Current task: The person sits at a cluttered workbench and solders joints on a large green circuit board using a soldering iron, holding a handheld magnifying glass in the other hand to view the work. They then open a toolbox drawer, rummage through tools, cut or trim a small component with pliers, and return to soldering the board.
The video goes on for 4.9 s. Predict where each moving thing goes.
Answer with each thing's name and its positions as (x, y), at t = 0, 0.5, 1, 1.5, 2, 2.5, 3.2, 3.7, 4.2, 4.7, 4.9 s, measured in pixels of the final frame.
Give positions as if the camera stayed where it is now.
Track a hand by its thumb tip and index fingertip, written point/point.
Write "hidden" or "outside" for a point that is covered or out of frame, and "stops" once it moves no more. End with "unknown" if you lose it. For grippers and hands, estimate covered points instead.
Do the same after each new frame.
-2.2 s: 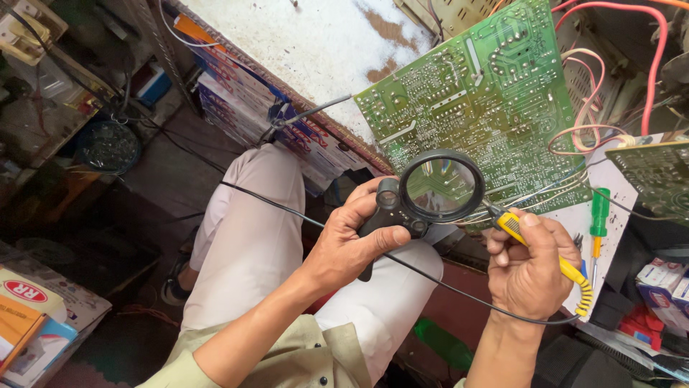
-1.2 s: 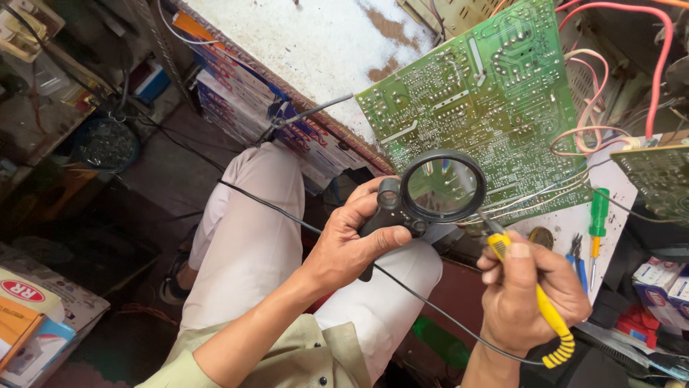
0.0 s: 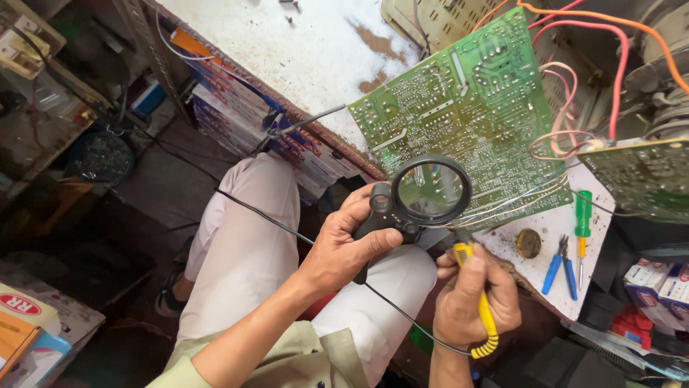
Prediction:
black handheld magnifying glass: (405, 212) (404, 215) (403, 215) (403, 215) (391, 211) (242, 77) (320, 55) (320, 55) (320, 55) (320, 55) (328, 52)
yellow soldering iron: (464, 253) (452, 250) (454, 249) (462, 246) (505, 273) (487, 291) (500, 309) (512, 324) (560, 328) (564, 308) (592, 333)
left hand: (397, 241)/(402, 213) (397, 243)/(404, 215) (396, 243)/(401, 217) (398, 243)/(401, 215) (382, 242)/(388, 215) (247, 112)/(236, 114) (163, 21)/(146, 3) unknown
right hand: (478, 261)/(473, 250) (466, 255)/(462, 245) (468, 253)/(464, 244) (479, 248)/(472, 242) (529, 279)/(515, 278) (505, 297)/(488, 289) (463, 233)/(446, 235) (537, 339)/(515, 337) (575, 331)/(568, 332) (580, 313)/(571, 318) (601, 339)/(587, 337)

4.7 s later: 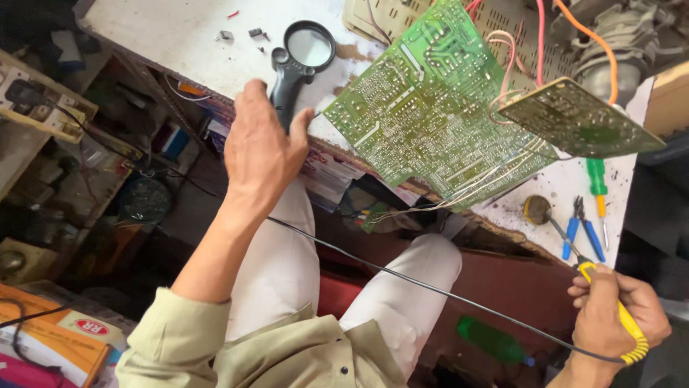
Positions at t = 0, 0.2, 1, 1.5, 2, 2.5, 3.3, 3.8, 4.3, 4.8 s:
black handheld magnifying glass: (294, 69) (296, 67) (388, 180) (384, 180) (386, 180) stops
yellow soldering iron: (589, 272) (617, 291) (480, 210) (476, 202) (474, 209) (481, 213) (472, 204) (485, 185) (484, 182) (482, 179)
left hand: (303, 115)/(264, 95) (294, 103)/(275, 96) (384, 207)/(385, 190) (379, 206)/(382, 188) (378, 207)/(383, 185) (376, 213)/(381, 189) stops
right hand: (607, 274)/(598, 280) (627, 297)/(613, 297) (496, 209)/(489, 210) (493, 197)/(484, 196) (493, 202)/(483, 203) (501, 209)/(492, 209) (489, 201)/(482, 200) (500, 177)/(492, 178) (502, 176)/(495, 177) (497, 172)/(492, 174)

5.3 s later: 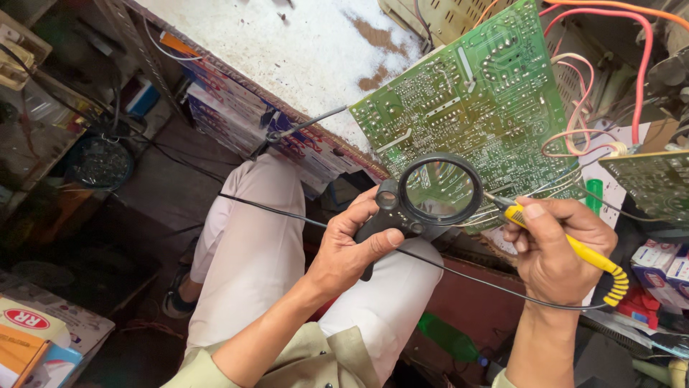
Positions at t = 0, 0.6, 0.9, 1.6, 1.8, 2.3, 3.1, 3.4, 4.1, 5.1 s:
black handheld magnifying glass: (412, 211) (412, 211) (407, 213) (382, 217) (379, 217) (414, 212) (415, 211) (416, 212) (413, 207) (410, 214)
yellow soldering iron: (516, 213) (512, 217) (559, 259) (570, 312) (565, 311) (568, 308) (500, 228) (499, 228) (512, 235) (485, 248)
left hand: (398, 239)/(404, 212) (399, 240)/(404, 213) (396, 242)/(400, 215) (382, 246)/(386, 211) (379, 242)/(379, 214) (403, 240)/(406, 211) (402, 239)/(407, 212) (402, 240)/(407, 213) (403, 233)/(408, 212) (400, 241)/(404, 220)
right hand: (535, 208)/(526, 209) (531, 214)/(524, 215) (584, 266)/(567, 264) (585, 312)/(578, 315) (578, 314)/(575, 318) (589, 310)/(576, 312) (518, 225)/(510, 222) (516, 226)/(508, 225) (532, 237)/(520, 232) (505, 250)/(496, 244)

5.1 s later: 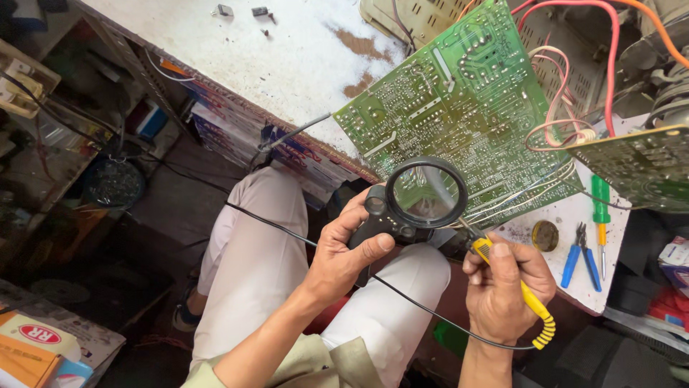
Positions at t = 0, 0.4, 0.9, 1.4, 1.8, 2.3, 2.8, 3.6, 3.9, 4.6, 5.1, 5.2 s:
black handheld magnifying glass: (401, 214) (400, 214) (397, 215) (398, 213) (400, 214) (400, 215) (400, 215) (349, 213) (345, 213) (399, 214) stops
yellow soldering iron: (483, 248) (483, 247) (478, 250) (481, 249) (480, 249) (477, 243) (476, 244) (577, 337) (569, 323) (509, 286) (475, 247) (475, 247)
left hand: (390, 243)/(395, 222) (389, 243)/(394, 222) (387, 244)/(392, 220) (388, 242)/(394, 219) (389, 243)/(394, 218) (387, 244)/(394, 218) (388, 244)/(393, 218) (349, 236)/(353, 217) (345, 240)/(347, 215) (391, 242)/(395, 216) stops
right hand: (503, 249)/(495, 243) (503, 248)/(494, 243) (497, 251)/(489, 246) (502, 250)/(492, 245) (501, 249)/(491, 244) (497, 242)/(485, 237) (496, 244)/(486, 239) (598, 347)/(584, 345) (587, 326)/(575, 330) (536, 289)/(527, 286) (493, 247)/(484, 243) (494, 247)/(484, 243)

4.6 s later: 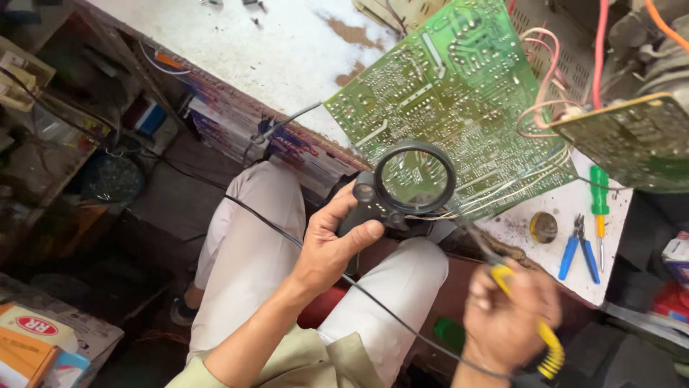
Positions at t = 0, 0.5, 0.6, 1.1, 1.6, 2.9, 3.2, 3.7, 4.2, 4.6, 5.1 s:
black handheld magnifying glass: (389, 202) (388, 201) (388, 201) (389, 202) (389, 201) (388, 201) (388, 200) (387, 200) (388, 200) (360, 207) (345, 205)
yellow soldering iron: (503, 276) (468, 236) (468, 236) (464, 238) (457, 241) (442, 248) (442, 247) (438, 249) (448, 252) (568, 315) (566, 311)
left hand: (380, 229)/(385, 204) (377, 229)/(383, 203) (377, 229)/(384, 203) (380, 230)/(384, 206) (377, 228)/(383, 204) (378, 229)/(383, 204) (377, 229)/(383, 202) (376, 228)/(383, 203) (376, 229)/(383, 204) (359, 233)/(361, 215) (345, 234)/(349, 212)
right hand: (529, 279)/(521, 275) (486, 236)/(477, 232) (487, 236)/(477, 233) (483, 238)/(474, 235) (475, 241)/(467, 239) (457, 252)/(453, 250) (456, 252)/(452, 248) (452, 254)/(452, 251) (463, 255)/(460, 254) (591, 323)/(574, 313) (585, 311)/(575, 315)

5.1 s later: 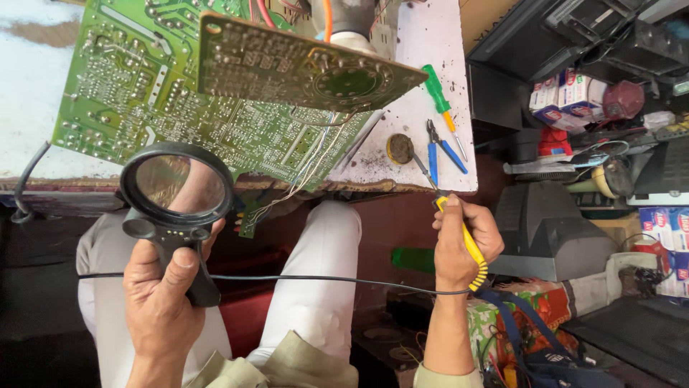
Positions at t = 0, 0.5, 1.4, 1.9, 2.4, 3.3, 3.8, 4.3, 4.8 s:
black handheld magnifying glass: (175, 223) (207, 209) (204, 201) stops
yellow soldering iron: (444, 205) (450, 197) (320, 180) (318, 175) (318, 178) (298, 206) (264, 223) stops
left hand: (186, 254)/(191, 225) (213, 237)/(209, 216) (201, 238)/(207, 207) (203, 236)/(208, 204) (202, 238)/(206, 203) (205, 238)/(209, 211) stops
right hand: (456, 198)/(451, 205) (463, 188)/(453, 195) (333, 170)/(327, 171) (330, 163)/(325, 167) (329, 166)/(325, 169) (307, 201)/(308, 198) (268, 223)/(268, 212) stops

